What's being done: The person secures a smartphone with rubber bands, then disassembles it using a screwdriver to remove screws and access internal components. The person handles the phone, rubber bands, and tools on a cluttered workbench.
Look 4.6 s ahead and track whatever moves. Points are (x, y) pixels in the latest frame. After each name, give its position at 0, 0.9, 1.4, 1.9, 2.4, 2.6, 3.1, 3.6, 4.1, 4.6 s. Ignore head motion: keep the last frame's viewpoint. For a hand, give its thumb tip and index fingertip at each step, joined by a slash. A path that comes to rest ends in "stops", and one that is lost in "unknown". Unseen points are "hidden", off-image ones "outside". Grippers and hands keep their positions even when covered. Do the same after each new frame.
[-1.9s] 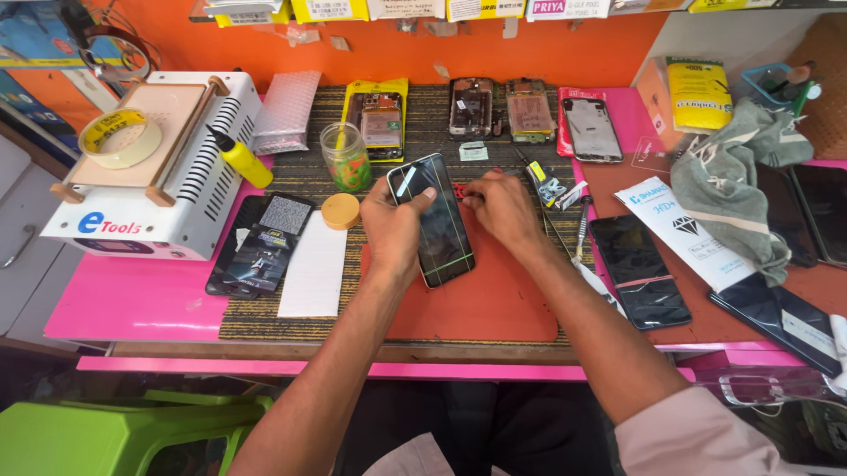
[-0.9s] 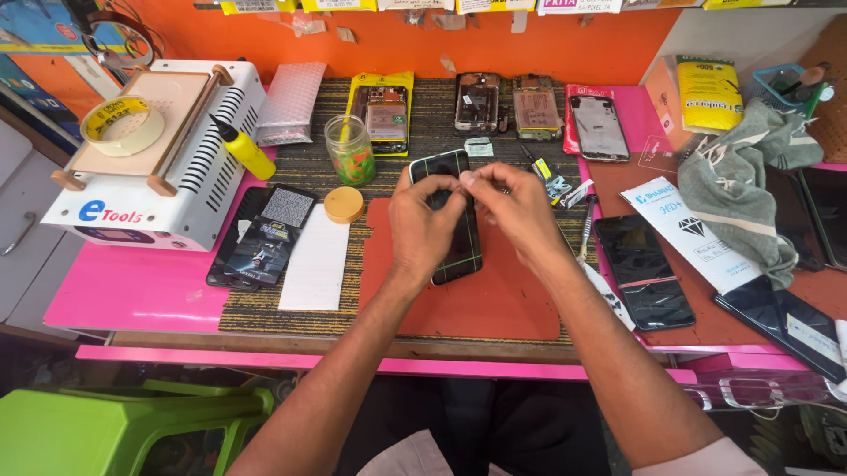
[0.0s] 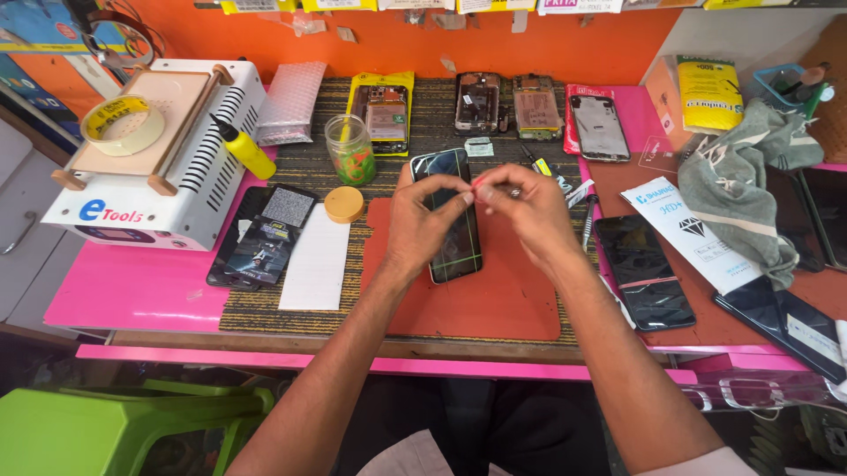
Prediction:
black smartphone with pale frame: (450, 221) (470, 227) (475, 227) (474, 230) (477, 229) (476, 236) (460, 213) (436, 214) (436, 221) (446, 210)
pink rubber band: (474, 192) (503, 177) (497, 176) (495, 196) (482, 202) (482, 219) (463, 201) (438, 208) (438, 221) (447, 210)
left hand: (470, 199)/(464, 186) (477, 201)/(474, 186) (484, 210)/(479, 191) (488, 212)/(476, 187) (481, 208)/(471, 185) (460, 174)/(499, 171) (400, 119)/(470, 144) (352, 159)/(417, 154) (386, 127)/(453, 164) (409, 160)/(473, 173)
right hand: (483, 192)/(481, 189) (501, 193)/(492, 182) (555, 145)/(552, 158) (492, 209)/(479, 173) (474, 221)/(474, 215) (471, 236)/(474, 232) (481, 228)/(476, 231) (498, 212)/(481, 206) (494, 202)/(489, 192) (484, 190)/(477, 183)

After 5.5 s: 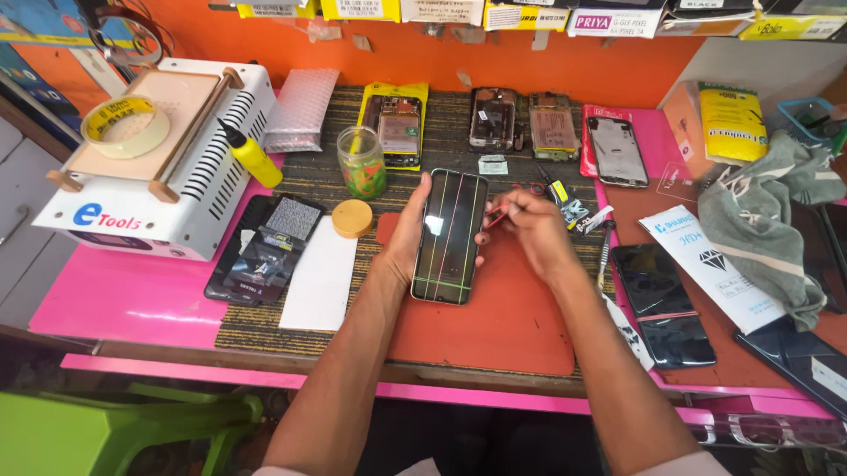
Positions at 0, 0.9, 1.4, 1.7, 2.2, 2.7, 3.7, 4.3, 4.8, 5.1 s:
black smartphone with pale frame: (449, 237) (483, 274) (469, 249) (495, 232) (482, 275) (487, 283) (457, 264) (491, 282) stops
pink rubber band: (449, 237) (480, 273) (466, 249) (491, 231) hidden hidden hidden hidden hidden hidden
pink rubber band: (496, 216) (512, 247) (517, 231) (538, 227) (515, 253) (507, 244) (418, 251) (446, 262) hidden hidden
pink rubber band: hidden (520, 193) (520, 193) (520, 193) (520, 193) (520, 193) hidden (503, 195) (497, 257) (494, 256)
left hand: (422, 173)/(487, 208) (504, 207)/(523, 282) (449, 186)/(503, 232) (456, 177)/(521, 215) (516, 222)/(505, 275) (473, 212)/(528, 271) (448, 258)/(455, 253) (472, 306)/(492, 306) (492, 259)/(485, 244) (462, 248)/(458, 249)
right hand: (509, 204)/(504, 212) (509, 259)/(503, 246) (582, 246)/(571, 250) (602, 239)/(586, 210) (534, 239)/(514, 233) (558, 224)/(536, 211) (493, 196)/(492, 192) (492, 188)/(491, 185) (492, 252)/(488, 259) (530, 253)/(523, 264)

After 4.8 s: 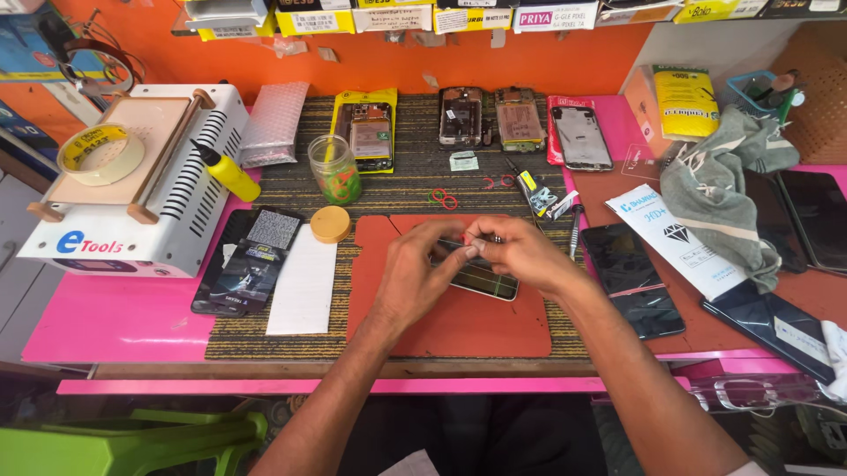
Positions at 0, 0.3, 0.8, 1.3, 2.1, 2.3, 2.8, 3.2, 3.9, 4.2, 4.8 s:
black smartphone with pale frame: (471, 274) (471, 274) (465, 263) (477, 205) (512, 267) (508, 238) (499, 205) (499, 256) (483, 261) (476, 257) (463, 258)
pink rubber band: (471, 246) (468, 245) (541, 241) (524, 251) (522, 248) (510, 243) (501, 199) (495, 223) (487, 253) (477, 252) (468, 248)
left hand: (466, 248)/(459, 234) (439, 241)/(435, 242) (470, 307)/(497, 238) (487, 174)/(447, 137) (479, 229)/(524, 292) (461, 211)/(523, 263) (456, 212)/(513, 230) (496, 258)/(456, 295) (458, 223)/(512, 278) (450, 213)/(475, 238) (442, 231)/(459, 237)
right hand: (468, 243)/(465, 249) (502, 240)/(496, 251) (540, 247)/(543, 212) (489, 276)/(522, 221) (526, 263)/(545, 218) (520, 265)/(540, 211) (597, 221)/(545, 197) (511, 263)/(485, 244) (544, 219)/(533, 207) (528, 223)/(519, 206) (519, 222)/(513, 199)

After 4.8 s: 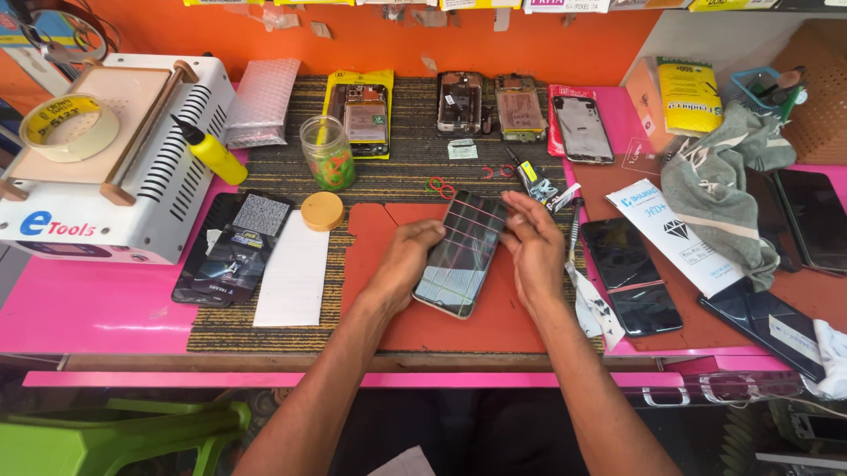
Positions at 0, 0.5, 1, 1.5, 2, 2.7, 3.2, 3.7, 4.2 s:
black smartphone with pale frame: (461, 254) (454, 241) (454, 233) (434, 221) (433, 221) (451, 226) (456, 247) (456, 256) (448, 272)
left hand: (439, 225)/(455, 231) (429, 228)/(444, 223) (429, 230)/(444, 224) (411, 223)/(419, 214) (411, 223)/(421, 216) (435, 234)/(443, 241) (412, 212)/(404, 182) (412, 213)/(406, 204) (406, 205)/(403, 200)
right hand: (518, 217)/(512, 194) (491, 234)/(481, 222) (483, 236)/(487, 192) (465, 268)/(470, 205) (465, 261)/(472, 202) (458, 255)/(492, 192) (501, 226)/(508, 202) (495, 229)/(496, 215) (500, 227)/(502, 214)

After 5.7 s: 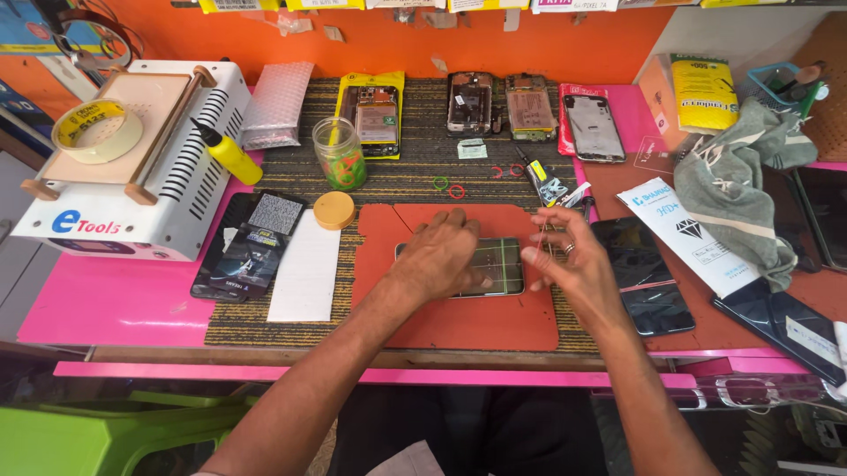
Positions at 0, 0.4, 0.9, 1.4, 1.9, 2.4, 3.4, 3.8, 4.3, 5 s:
black smartphone with pale frame: (466, 267) (486, 273) (490, 276) (480, 236) (492, 226) (488, 248) (460, 267) (464, 264) (461, 267) (458, 268)
pink rubber band: (548, 241) (512, 264) (505, 284) (525, 238) (545, 232) (497, 242) (478, 246) (480, 244) (477, 246) (474, 248)
left hand: (483, 287)/(471, 241) (484, 289)/(477, 270) (486, 286)/(486, 268) (477, 206)/(479, 206) (490, 243)/(504, 222) (489, 242)/(495, 227) (469, 227)/(474, 231) (463, 203)/(464, 220) (469, 203)/(473, 222) (460, 212)/(469, 223)
right hand: (525, 254)/(539, 211) (502, 294)/(505, 233) (498, 302)/(492, 264) (610, 288)/(605, 284) (570, 234)/(532, 192) (524, 244)/(512, 219) (522, 247)/(523, 224) (520, 249)/(522, 224) (521, 245)/(521, 225) (513, 252)/(516, 227)

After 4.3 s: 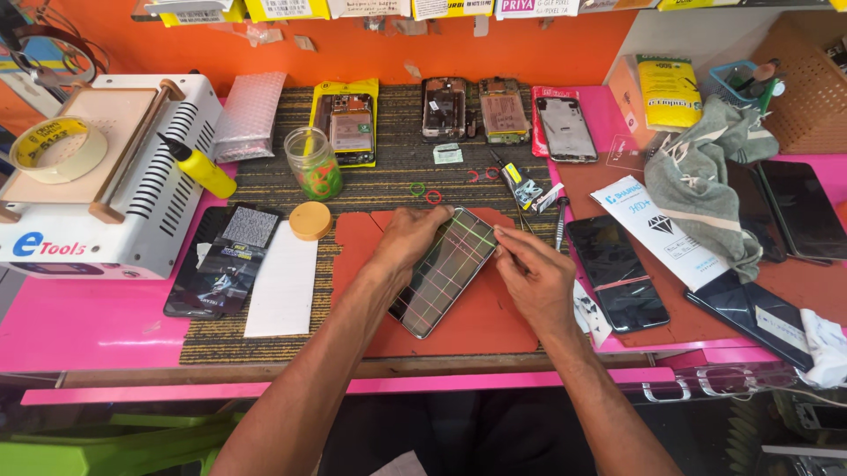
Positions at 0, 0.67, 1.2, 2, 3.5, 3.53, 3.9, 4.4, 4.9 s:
black smartphone with pale frame: (443, 272) (440, 274) (441, 273) (444, 272) (467, 267) (468, 267) (466, 267) (468, 268) (602, 350)
wooden drawer with pink front: (728, 356) (728, 356) (728, 356) (728, 356) (759, 360) (760, 361) (760, 363) (814, 417) outside
left hand: (447, 208)/(454, 227) (440, 217)/(449, 228) (440, 215)/(451, 230) (446, 211)/(453, 224) (475, 303)/(435, 252) (475, 303)/(435, 252) (475, 303)/(433, 253) (479, 308)/(434, 243) (599, 397)/(564, 306)
right hand: (501, 248)/(499, 228) (493, 255)/(495, 230) (497, 254)/(494, 230) (501, 248)/(497, 232) (768, 396)/(770, 389) (768, 396)/(770, 388) (771, 391)/(778, 386) (813, 453)/(828, 451) outside

